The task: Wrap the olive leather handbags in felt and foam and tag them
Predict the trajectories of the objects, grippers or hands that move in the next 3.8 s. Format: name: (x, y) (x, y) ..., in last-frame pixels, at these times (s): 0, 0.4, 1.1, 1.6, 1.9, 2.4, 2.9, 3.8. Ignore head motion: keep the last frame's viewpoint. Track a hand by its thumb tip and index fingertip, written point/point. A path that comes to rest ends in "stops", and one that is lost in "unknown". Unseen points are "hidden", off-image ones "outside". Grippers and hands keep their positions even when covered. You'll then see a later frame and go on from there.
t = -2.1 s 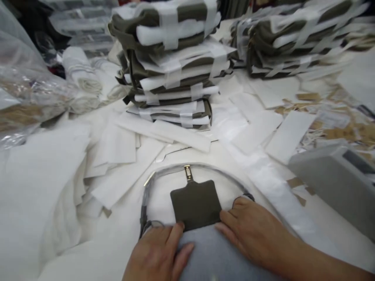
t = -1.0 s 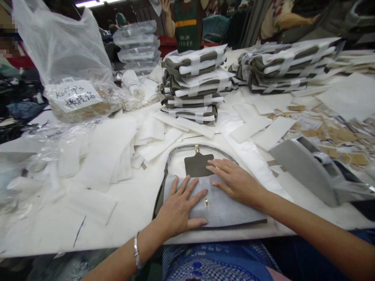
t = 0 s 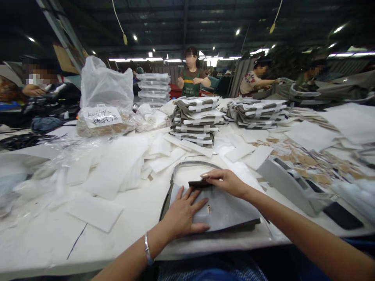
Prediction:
rectangular white foam pad: (240, 152) (240, 152) (240, 152) (240, 152) (244, 151) (248, 151) (245, 150) (201, 209)
left hand: (209, 230)/(209, 199) (210, 230)/(208, 200) (212, 237)/(221, 224) (210, 233)/(217, 223) (210, 232)/(215, 222) (210, 232)/(216, 222) (208, 229)/(215, 223) (207, 238)/(218, 224)
right hand: (207, 179)/(200, 176) (213, 213)/(205, 207) (207, 210)/(207, 212) (228, 147)/(236, 143) (235, 150)/(242, 146) (240, 151)/(244, 150) (231, 146)/(239, 142) (221, 228)/(202, 209)

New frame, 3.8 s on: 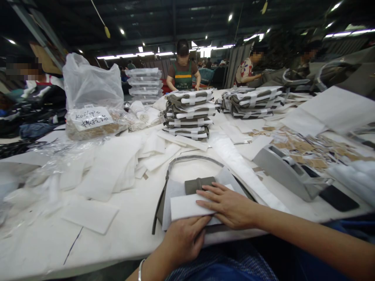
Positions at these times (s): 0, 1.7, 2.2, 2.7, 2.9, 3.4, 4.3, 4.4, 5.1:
olive leather handbag: (200, 199) hidden (206, 195) (204, 199) (203, 200) (206, 199) (206, 198) (205, 198) (209, 197)
thin grey-white felt sheet: (202, 203) hidden (208, 199) (205, 200) (204, 201) (206, 200) (206, 199) (205, 200) (212, 197)
rectangular white foam pad: (196, 204) hidden (204, 202) (204, 200) (203, 199) (205, 197) (204, 196) (204, 197) (209, 197)
white foam tube: hidden outside (280, 126) outside (245, 254) (229, 227) (220, 221) (220, 222) (223, 219)
right hand: (216, 221)/(197, 203) outside (290, 137)/(277, 123) outside (237, 274)/(226, 271) (227, 238)/(215, 231) (229, 230)/(217, 222) (239, 235)/(226, 228) (250, 222)/(238, 215)

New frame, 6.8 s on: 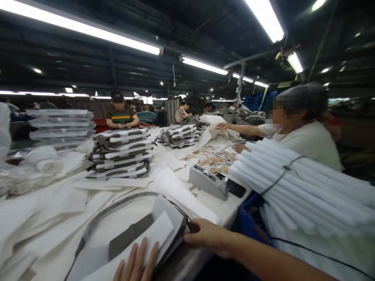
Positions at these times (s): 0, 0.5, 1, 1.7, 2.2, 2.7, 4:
olive leather handbag: (141, 244) (160, 220) (128, 233) (130, 236) (125, 237) (126, 238) (122, 238)
thin grey-white felt sheet: hidden hidden (100, 244) (105, 247) (94, 251) (94, 252) (84, 257)
rectangular white foam pad: hidden hidden (92, 264) (90, 271) (78, 272) stops
thin translucent white wrapping strip: hidden hidden hidden (193, 211) hidden hidden (183, 269)
right hand: (184, 242)/(183, 237) (175, 233)/(171, 226) (198, 204)/(190, 193) (187, 210)/(186, 206) (222, 248)/outside outside (167, 237)/(162, 225)

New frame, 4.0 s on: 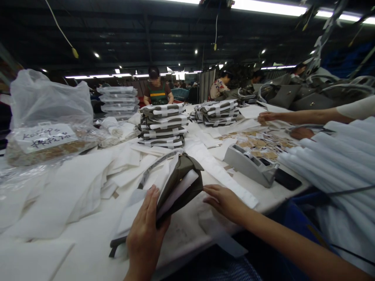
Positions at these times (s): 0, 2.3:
olive leather handbag: (170, 191) (182, 207)
thin grey-white felt sheet: (146, 195) (186, 210)
rectangular white foam pad: (144, 203) (188, 213)
thin translucent white wrapping strip: (218, 230) (192, 181)
left hand: (163, 211)/(155, 191) (193, 239)/(197, 223)
right hand: (203, 202)/(199, 191) (190, 170)/(186, 167)

